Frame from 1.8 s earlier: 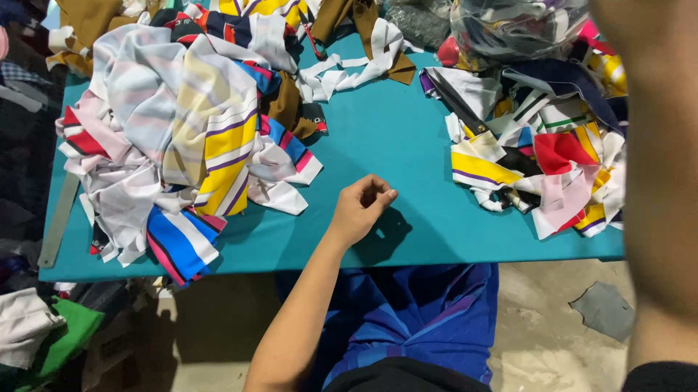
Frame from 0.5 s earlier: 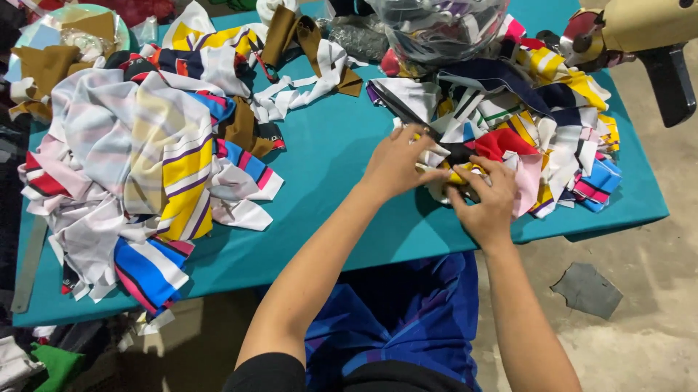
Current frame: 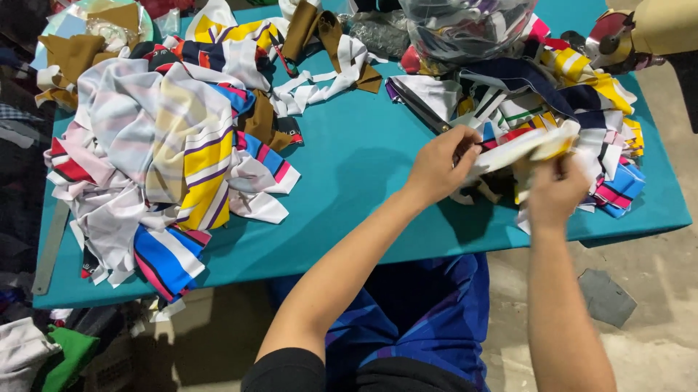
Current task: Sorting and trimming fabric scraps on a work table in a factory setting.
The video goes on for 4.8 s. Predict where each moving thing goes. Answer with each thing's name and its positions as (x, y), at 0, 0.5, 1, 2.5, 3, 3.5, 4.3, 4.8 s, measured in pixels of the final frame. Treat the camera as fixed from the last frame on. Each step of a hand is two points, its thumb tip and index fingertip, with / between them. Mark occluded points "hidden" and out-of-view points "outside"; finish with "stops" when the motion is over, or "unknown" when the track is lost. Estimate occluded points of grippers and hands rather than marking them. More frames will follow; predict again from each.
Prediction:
large black tailor's scissors: (444, 127) (444, 127) (446, 131) (422, 163) (368, 202) (338, 205) (380, 196) (388, 171)
left hand: (479, 155)/(483, 149) (471, 170)/(489, 145) (476, 156)/(471, 157) (423, 207)/(422, 198) (350, 177)/(370, 173) (329, 181)/(336, 196) (375, 181)/(377, 179) (358, 179)/(361, 197)
right hand: (544, 153)/(546, 154) (526, 149)/(545, 118) (485, 162)/(495, 145) (439, 170)/(432, 180) (381, 240)/(369, 228) (365, 260)/(362, 229) (366, 249)/(362, 233) (393, 217)/(393, 190)

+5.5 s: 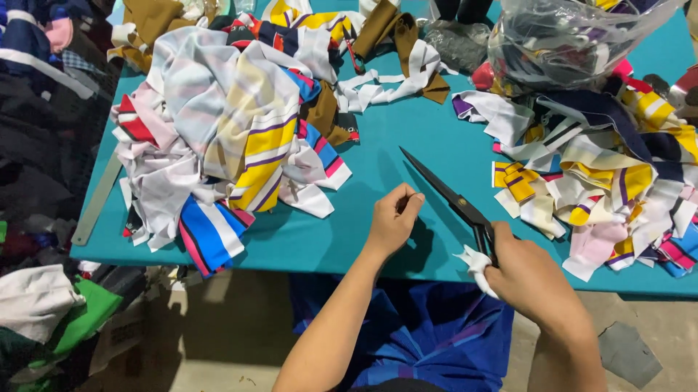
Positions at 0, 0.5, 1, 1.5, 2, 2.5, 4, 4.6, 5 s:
large black tailor's scissors: (461, 205) (482, 151) (456, 125) (436, 151) (474, 146) (477, 153) (482, 158) stops
long red strip with white and black stripes: (137, 124) (137, 124) (137, 124) (137, 124) (137, 124) (137, 124) (351, 174) (464, 191) (478, 198)
large yellow striped fabric with cream reverse: (255, 148) (255, 148) (255, 148) (259, 128) (314, 151) (334, 187) (283, 200) (283, 200) (263, 192)
left hand: (421, 194)/(412, 213) (446, 218)/(436, 219) (482, 290)/(476, 276) (278, 148)/(258, 122) (377, 167)/(379, 154) (328, 166)/(329, 158) (380, 219)/(381, 212) (364, 181)/(355, 181) (292, 181)/(293, 170)
right hand: (491, 267)/(491, 243) (458, 199)/(474, 172) (440, 178)/(441, 156) (446, 208)/(450, 177) (492, 199)/(494, 159) (487, 204)/(500, 172) (471, 197)/(460, 189) (572, 239)/(552, 230) (575, 236)/(559, 222)

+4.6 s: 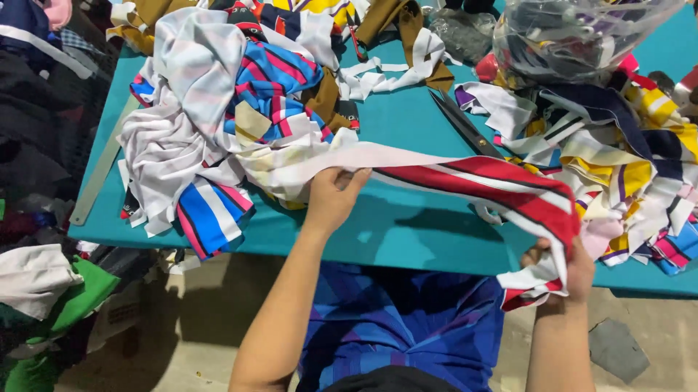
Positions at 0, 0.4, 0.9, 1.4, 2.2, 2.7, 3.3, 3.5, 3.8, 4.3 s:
long red strip with white and black stripes: (464, 180) (477, 188) (456, 181) (437, 195) (449, 206) (403, 156) (389, 161) (394, 157) (409, 162) (416, 172)
large yellow striped fabric with cream reverse: (284, 172) (263, 174) (270, 179) stops
left hand: (365, 168)/(356, 168) (293, 166)/(294, 155) (366, 141)/(376, 108) (314, 158)/(321, 148) (362, 208)/(355, 224) (431, 255)/(424, 246) (441, 267)/(452, 239) (421, 214)/(428, 239) (384, 135)/(421, 139) (350, 60)/(330, 43)
right hand: (569, 231)/(550, 222) (572, 228)/(556, 214) (528, 255)/(522, 232) (573, 244)/(565, 219) (548, 221)/(530, 203) (415, 97)/(422, 34) (446, 214)/(424, 211) (435, 219)/(426, 213) (457, 225)/(439, 217) (495, 272)/(484, 222)

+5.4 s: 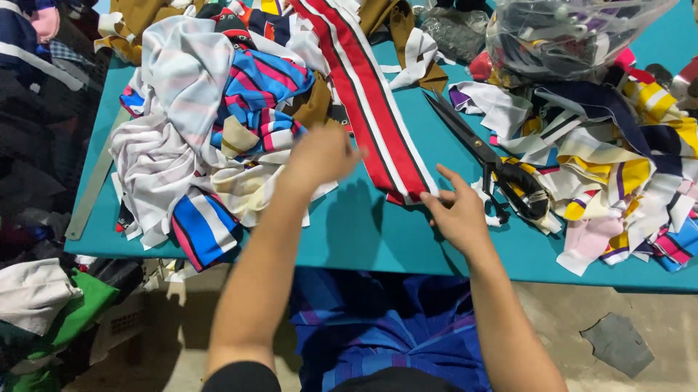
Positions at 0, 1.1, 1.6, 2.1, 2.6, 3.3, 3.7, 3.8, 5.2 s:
large black tailor's scissors: (478, 145) (478, 145) (478, 145) (478, 145) (478, 145) (484, 150) (491, 145) (493, 146) (414, 207)
long red strip with white and black stripes: (358, 93) (367, 104) stops
left hand: (363, 157)/(347, 166) (404, 201)/(391, 168) (457, 284)/(457, 257) (452, 252)/(445, 253) (464, 222)/(467, 222) (464, 222)/(466, 222) (464, 220)/(466, 216) (464, 222)/(466, 214) (431, 199)/(431, 209)
right hand: (423, 195)/(435, 167) (481, 251)/(476, 220) (482, 206)/(508, 192) (450, 212)/(444, 195) (539, 214)/(548, 187) (499, 196)/(525, 173) (519, 164)/(526, 155) (525, 169)/(528, 160) (416, 296)/(420, 237)

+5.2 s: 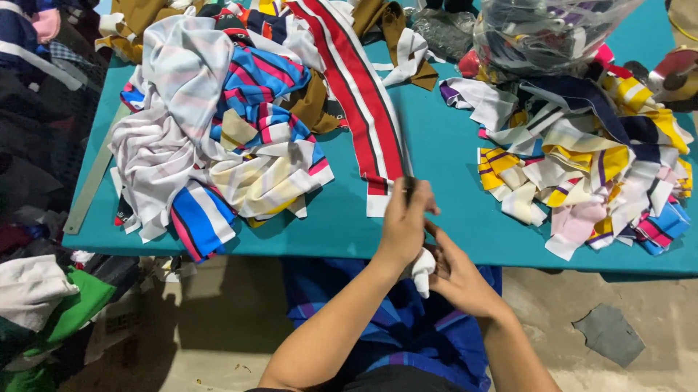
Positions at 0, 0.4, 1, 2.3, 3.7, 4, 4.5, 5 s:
large black tailor's scissors: (410, 191) (452, 178) (425, 147) (434, 146) (443, 146) (436, 144) (442, 143) (442, 141)
long red strip with white and black stripes: (357, 93) (362, 97) (360, 97) (364, 103) (365, 104) (370, 109) (381, 100) (379, 101)
left hand: (426, 184)/(427, 194) (397, 190)/(396, 183) (398, 191)/(393, 177) (398, 197)/(401, 177) (410, 197)/(409, 169) (367, 149)/(370, 139) (387, 126)/(397, 100) (394, 175)/(376, 162)
right hand: (413, 278)/(416, 223) (441, 235)/(450, 204) (438, 190)/(448, 161) (440, 187)/(453, 161) (436, 182)/(453, 161) (436, 187)/(452, 164) (440, 185)/(458, 162) (441, 185)/(457, 161)

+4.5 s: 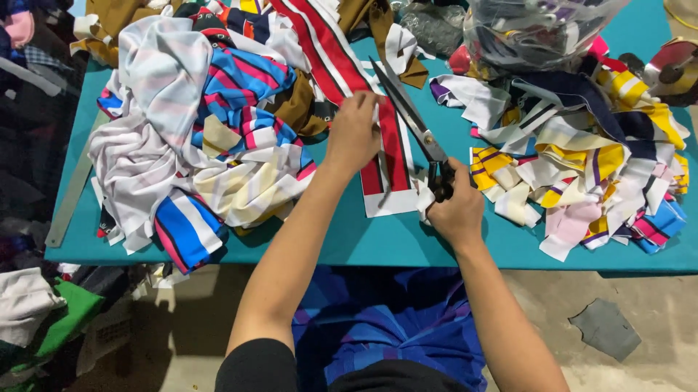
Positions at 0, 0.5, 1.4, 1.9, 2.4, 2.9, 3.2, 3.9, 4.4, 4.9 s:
large black tailor's scissors: (430, 143) (429, 141) (427, 137) (422, 122) (422, 137) (404, 129) (400, 133) (435, 122) (434, 128) (453, 137)
long red strip with white and black stripes: (365, 100) (363, 101) (348, 102) (345, 100) (343, 99) (340, 97) (337, 94) (343, 102) stops
left hand: (373, 126)/(383, 99) (382, 177)/(363, 164) (385, 187)/(397, 163) (379, 186)/(386, 153) (378, 190)/(387, 153) (362, 187)/(371, 144) (362, 183)/(362, 137) (396, 198)/(396, 166) (399, 202)/(407, 191) (397, 198)/(406, 172)
right hand: (429, 187)/(446, 162) (430, 186)/(445, 162) (425, 186)/(439, 157) (399, 175)/(420, 150) (400, 183)/(427, 162) (381, 171)/(397, 154) (377, 175)/(392, 158) (414, 177)/(439, 151) (415, 185)/(438, 156) (439, 200)/(463, 168)

